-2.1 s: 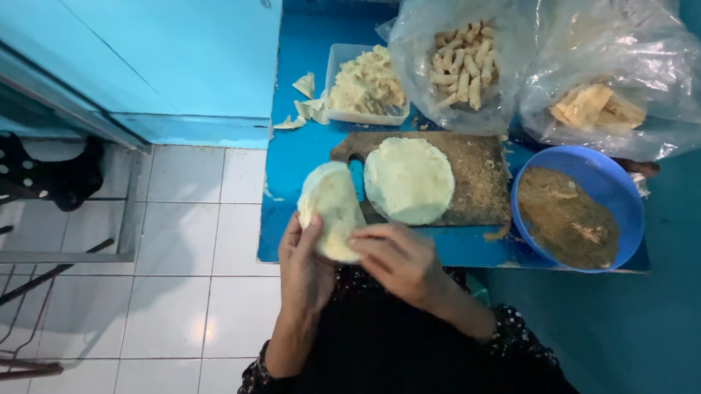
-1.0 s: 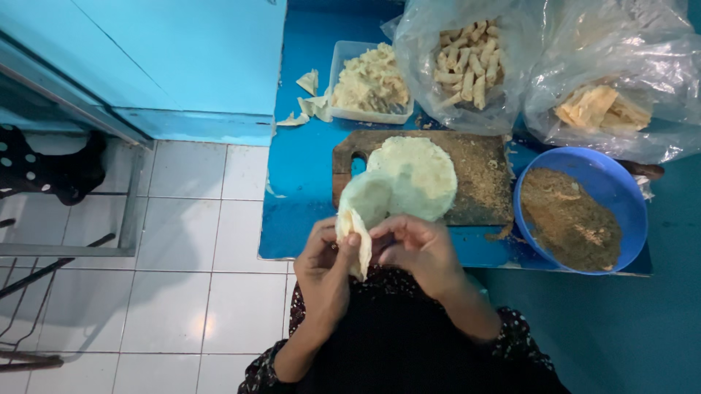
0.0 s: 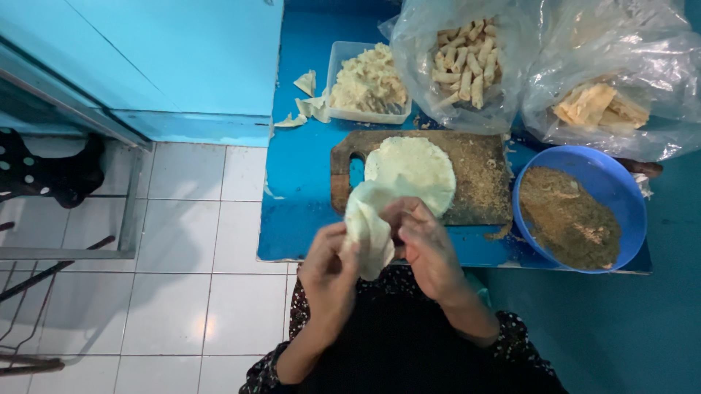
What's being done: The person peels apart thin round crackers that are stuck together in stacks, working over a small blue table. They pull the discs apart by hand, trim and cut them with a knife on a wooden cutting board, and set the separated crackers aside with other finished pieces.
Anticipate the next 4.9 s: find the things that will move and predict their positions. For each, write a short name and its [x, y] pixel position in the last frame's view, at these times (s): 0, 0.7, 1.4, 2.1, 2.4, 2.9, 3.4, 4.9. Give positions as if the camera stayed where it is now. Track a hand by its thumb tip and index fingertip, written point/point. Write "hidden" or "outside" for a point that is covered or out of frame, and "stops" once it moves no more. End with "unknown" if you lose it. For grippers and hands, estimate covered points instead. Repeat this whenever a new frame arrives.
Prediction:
stack of thin round crackers: [365, 224] [356, 248] [369, 257] [350, 259] [311, 253] [283, 251] [289, 249] [368, 205]
thin round pale cracker: [378, 239] [390, 241] [392, 242] [403, 258] [454, 235] [406, 176] stops
left hand: [357, 245]/[357, 241] [332, 232]/[334, 235] [372, 250]/[358, 231] [329, 248]/[327, 240] [276, 246]/[272, 236] [254, 243]/[252, 237] [263, 240]/[259, 232] [364, 238]/[364, 229]
right hand: [397, 237]/[392, 211] [410, 214]/[402, 209] [381, 239]/[385, 231] [431, 240]/[410, 225] [493, 222]/[468, 212] [420, 198]/[403, 186] [440, 214]/[418, 198] [386, 235]/[383, 223]

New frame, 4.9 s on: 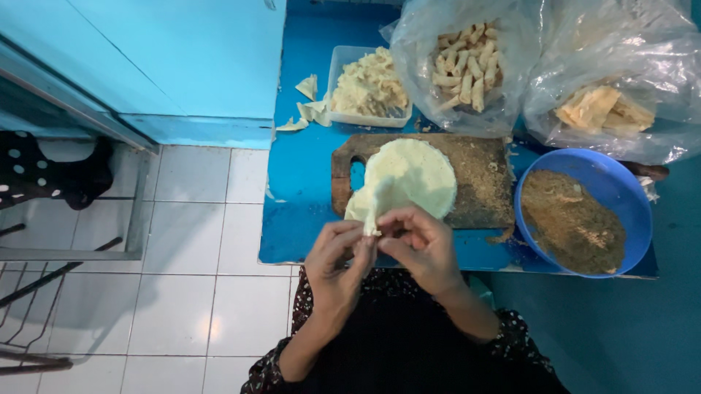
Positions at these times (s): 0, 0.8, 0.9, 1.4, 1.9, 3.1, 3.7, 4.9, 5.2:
stack of thin round crackers: [370, 208] [363, 230] [366, 224] [363, 238] [365, 246] [364, 236] [354, 245] [346, 246] [359, 246]
torn thin round cracker: hidden [387, 230] [387, 235] [381, 240] [398, 246] [387, 231] [394, 231] [405, 233] [420, 232]
left hand: [366, 241]/[366, 232] [348, 233]/[355, 233] [361, 246]/[363, 239] [362, 236]/[361, 219] [368, 248]/[371, 235] [360, 244]/[357, 234] [353, 241]/[352, 226] [313, 233]/[321, 232] [336, 246]/[340, 243]
right hand: [388, 238]/[385, 226] [411, 218]/[403, 218] [408, 225]/[403, 215] [386, 233]/[393, 228] [389, 221]/[397, 225] [400, 234]/[390, 210] [406, 219]/[408, 215] [431, 222]/[410, 208] [442, 243]/[425, 221]

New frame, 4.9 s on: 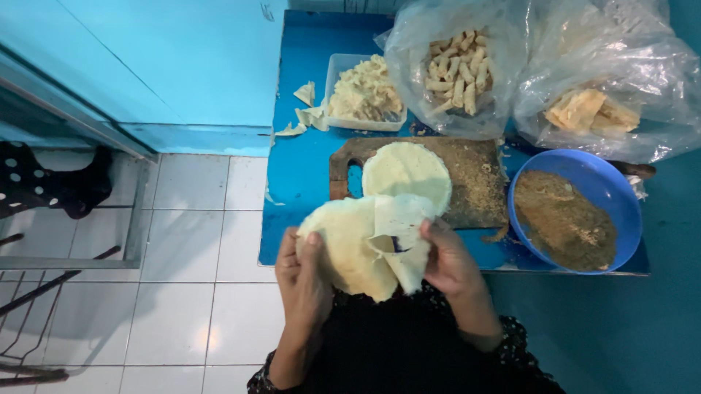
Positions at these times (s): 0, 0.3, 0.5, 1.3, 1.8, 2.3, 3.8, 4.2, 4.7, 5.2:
stack of thin round crackers: [345, 248] [358, 249] [366, 244] [371, 227] [356, 245] [355, 245] [290, 243] [289, 245] [294, 240] [308, 245]
torn thin round cracker: [403, 235] [417, 234] [415, 230] [395, 243] [396, 231] [402, 228] [407, 184] stops
left hand: [312, 236]/[320, 235] [335, 249]/[339, 246] [346, 270]/[342, 261] [369, 259]/[366, 248] [347, 236]/[352, 232] [324, 242]/[330, 245] [266, 243]/[265, 249] [266, 245]/[264, 252] [273, 242]/[269, 248] [283, 235]/[286, 231]
right hand: [428, 224]/[407, 211] [439, 245]/[422, 224] [417, 262]/[420, 221] [411, 262]/[403, 228] [408, 231]/[403, 221] [414, 218]/[404, 207] [423, 212]/[413, 198] [428, 221]/[415, 210] [441, 182]/[449, 170] [425, 203]/[428, 196]

